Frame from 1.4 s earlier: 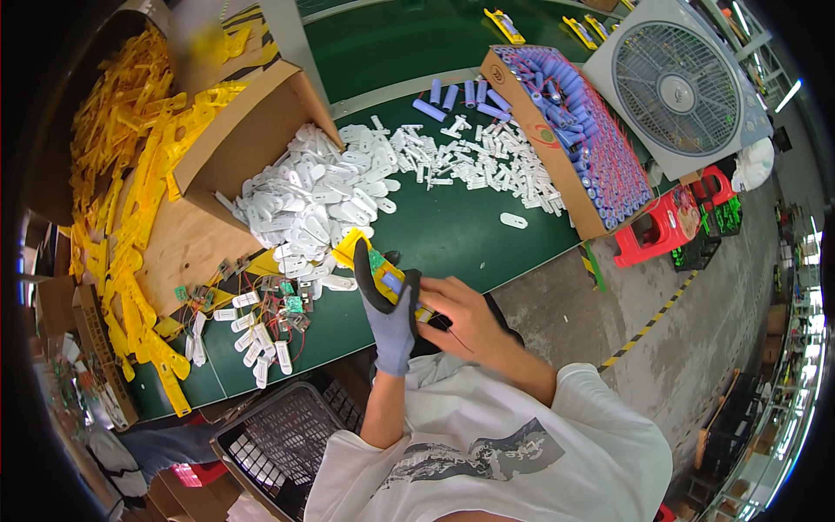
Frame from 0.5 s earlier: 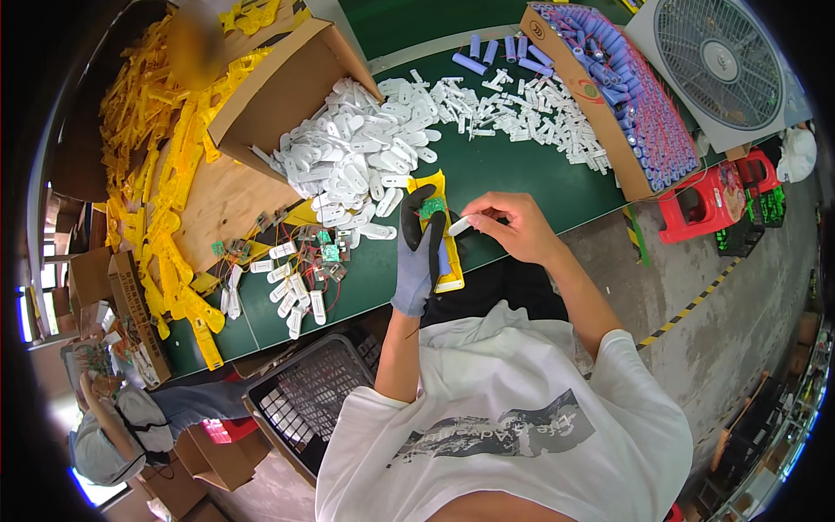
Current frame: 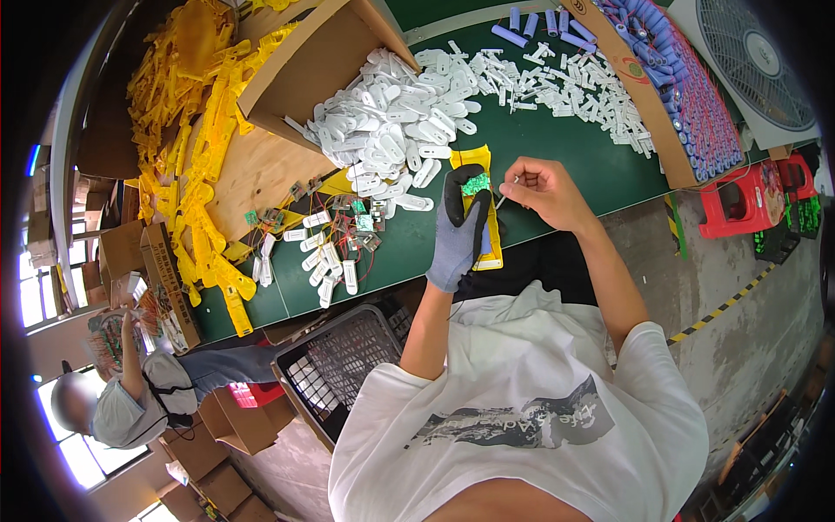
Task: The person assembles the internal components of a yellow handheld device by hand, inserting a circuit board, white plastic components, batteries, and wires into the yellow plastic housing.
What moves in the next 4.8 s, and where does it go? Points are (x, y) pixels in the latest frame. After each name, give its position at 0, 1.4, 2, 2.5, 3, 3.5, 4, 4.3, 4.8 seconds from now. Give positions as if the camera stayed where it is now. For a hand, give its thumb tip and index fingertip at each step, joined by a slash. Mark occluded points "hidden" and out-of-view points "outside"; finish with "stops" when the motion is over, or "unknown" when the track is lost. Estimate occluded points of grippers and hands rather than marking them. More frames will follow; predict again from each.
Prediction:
yellow housing with circuit board and battery: (478, 209) (481, 210) (479, 209) (507, 177) outside outside outside stops
left hand: (486, 195)/(477, 175) (483, 193)/(481, 181) (486, 197)/(482, 183) (512, 161)/(500, 126) outside outside outside (636, 78)/(633, 50) (296, 189)/(278, 169)
right hand: (503, 190)/(509, 191) (496, 201)/(489, 175) (497, 203)/(491, 178) (537, 182)/(531, 144) (545, 194)/(547, 189) (533, 214)/(537, 207) (554, 183)/(557, 181) (562, 176)/(563, 174) (544, 168)/(540, 166)

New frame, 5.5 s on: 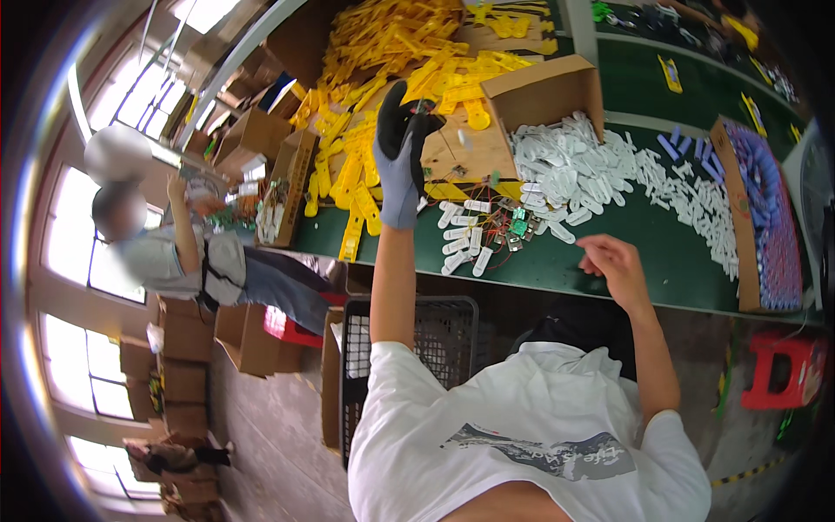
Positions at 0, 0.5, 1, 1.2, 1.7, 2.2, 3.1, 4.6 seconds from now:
circuit board wired to white module: (420, 110) (543, 192) (622, 229) (643, 248) (645, 266) (638, 277) (630, 282) (668, 264)
left hand: (418, 119)/(399, 89) (505, 186)/(498, 139) (540, 230)/(555, 195) (564, 277)/(586, 248) (590, 315)/(610, 292) (606, 283)/(624, 264) (614, 281)/(616, 262) (370, 193)/(335, 191)
right hand: (588, 247)/(577, 244) (590, 224)/(570, 219) (666, 250)/(669, 234) (689, 245)/(685, 228) (679, 246)/(664, 239) (632, 281)/(639, 274) (628, 287)/(629, 273) (663, 249)/(658, 249)

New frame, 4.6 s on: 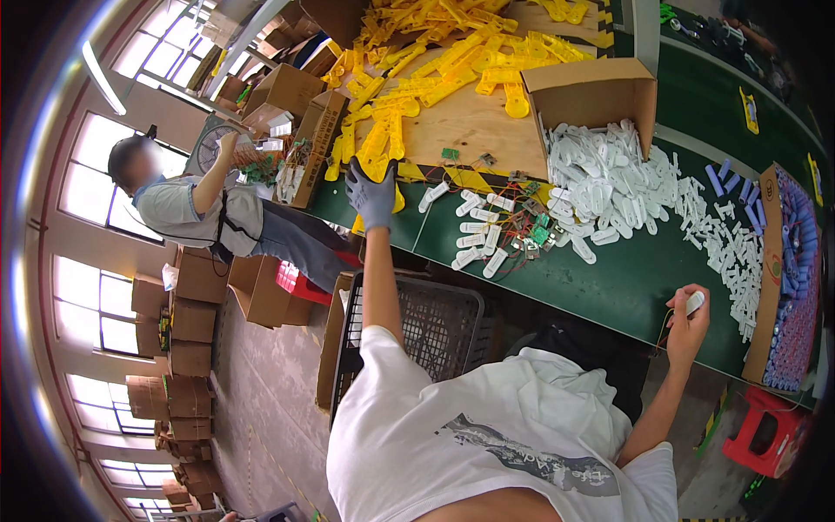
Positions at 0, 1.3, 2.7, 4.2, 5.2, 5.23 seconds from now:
circuit board wired to white module: (686, 309) (637, 289) (656, 341) (666, 327) (613, 351) (613, 348)
yellow plastic housing shell: (374, 198) (592, 237) (684, 275) (619, 258) (631, 278) (631, 279)
yellow plastic housing shell: (378, 205) (561, 248) (654, 258) (671, 262) stops
left hand: (397, 169)/(361, 161) (582, 238)/(572, 214) (646, 267)/(659, 235) (626, 274)/(620, 238) (625, 260)/(651, 263) (625, 260)/(652, 262)
right hand: (685, 293)/(681, 290) (632, 284)/(646, 262) (691, 324)/(694, 298) (683, 338)/(683, 320) (644, 333)/(643, 316) (635, 335)/(638, 313)

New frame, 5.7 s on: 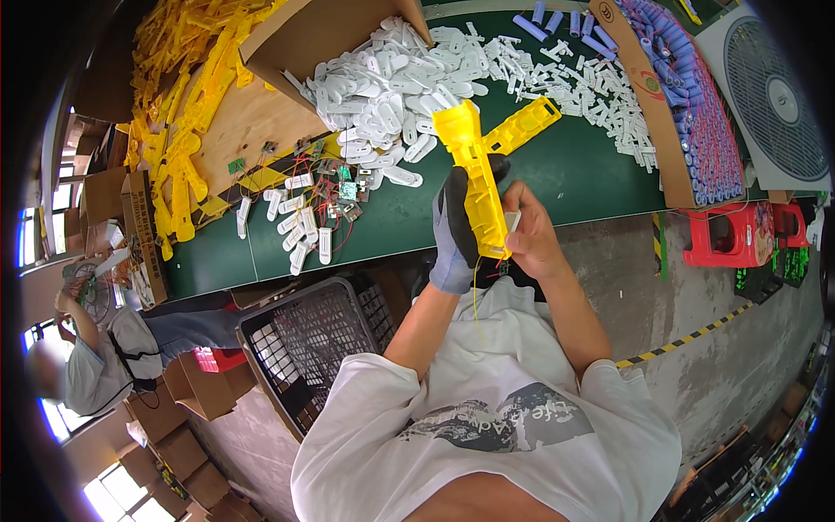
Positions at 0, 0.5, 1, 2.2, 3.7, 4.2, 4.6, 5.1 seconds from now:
circuit board wired to white module: (505, 248) (504, 267) hidden hidden hidden hidden hidden hidden
yellow plastic housing shell: (478, 180) (462, 174) (538, 99) (541, 66) (513, 72) (522, 72) (525, 77) (387, 251)
left hand: (454, 172)/(490, 162) (473, 215)/(451, 188) (522, 289)/(516, 253) (517, 278)/(517, 248) (251, 379)/(249, 375) (258, 363)/(261, 359) (250, 373)/(254, 370) (398, 280)/(383, 255)
right hand: (506, 241)/(505, 205) (498, 228)/(490, 200) (557, 168)/(546, 142) (580, 92)/(573, 85) (548, 95)/(547, 89) (561, 97)/(556, 89) (564, 102)/(559, 96) (435, 294)/(431, 267)

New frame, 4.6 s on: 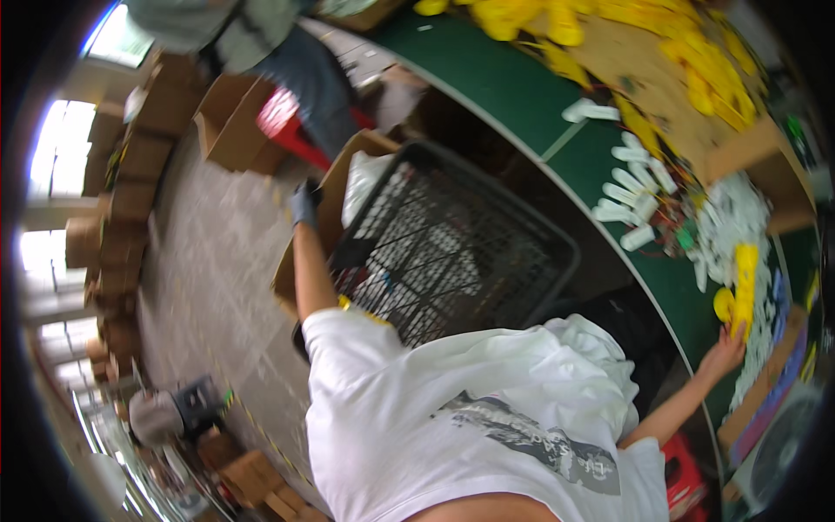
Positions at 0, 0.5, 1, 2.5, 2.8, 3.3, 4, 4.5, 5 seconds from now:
yellow plastic housing shell: (744, 290) (631, 281) (691, 301) (537, 220) (557, 193) (572, 163) (580, 135) (610, 151) (664, 248)
circuit board wired to white module: hidden hidden hidden (614, 220) (615, 218) (620, 212) (694, 158) (746, 267) (719, 277)
left hand: (307, 178)/(313, 180) (619, 307)/(623, 278) (692, 304)/(685, 305) (546, 226)/(541, 219) (569, 205)/(562, 190) (583, 178)/(577, 163) (588, 146)/(583, 137) (629, 168)/(619, 144) (669, 257)/(680, 228)
right hand: (743, 326)/(740, 317) (642, 350)/(645, 327) (742, 342)/(745, 342) (618, 225)/(622, 215) (626, 224)/(624, 216) (623, 219)/(630, 207) (697, 160)/(699, 156) (747, 282)/(746, 261) (707, 283)/(721, 269)

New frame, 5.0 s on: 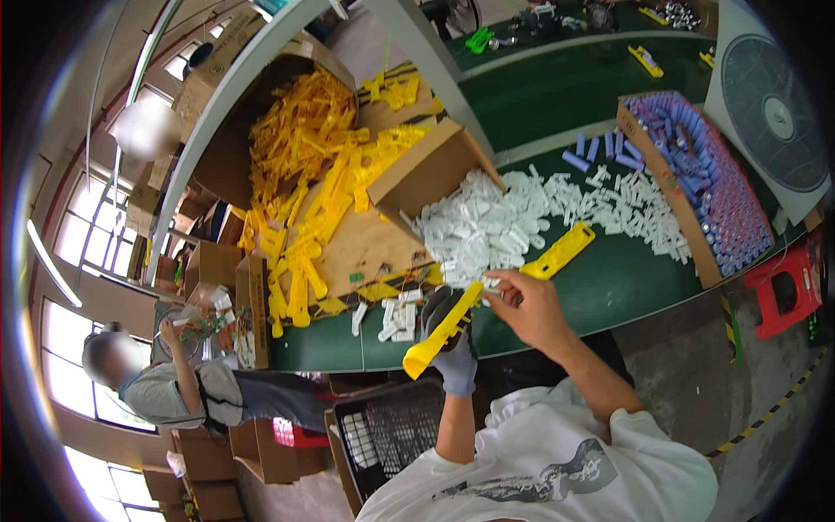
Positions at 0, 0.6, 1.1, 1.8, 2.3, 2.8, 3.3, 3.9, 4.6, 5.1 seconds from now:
yellow plastic housing shell: (444, 329) (435, 295) (509, 245) (542, 234) (446, 173) (456, 154) (461, 181) (395, 160) (399, 149) (382, 154)
circuit board wired to white module: (491, 284) (497, 300) (557, 316) (578, 254) (523, 160) (536, 160) (534, 158) (525, 155) (498, 164) (512, 160)
left hand: (457, 324)/(438, 307) (460, 286)/(453, 273) (531, 264)/(527, 248) (559, 244)/(553, 214) (497, 170)/(491, 148) (486, 159)/(476, 141) (503, 186)/(452, 157) (421, 150)/(390, 139) (421, 137)/(394, 128) (399, 142)/(376, 130)
right hand: (487, 303)/(485, 279) (509, 306)/(518, 297) (552, 294)/(548, 280) (576, 231)/(579, 229) (528, 194)/(548, 183) (534, 188)/(547, 176) (543, 164)/(556, 162) (553, 160)/(554, 142) (527, 190)/(508, 148) (540, 167)/(534, 137)

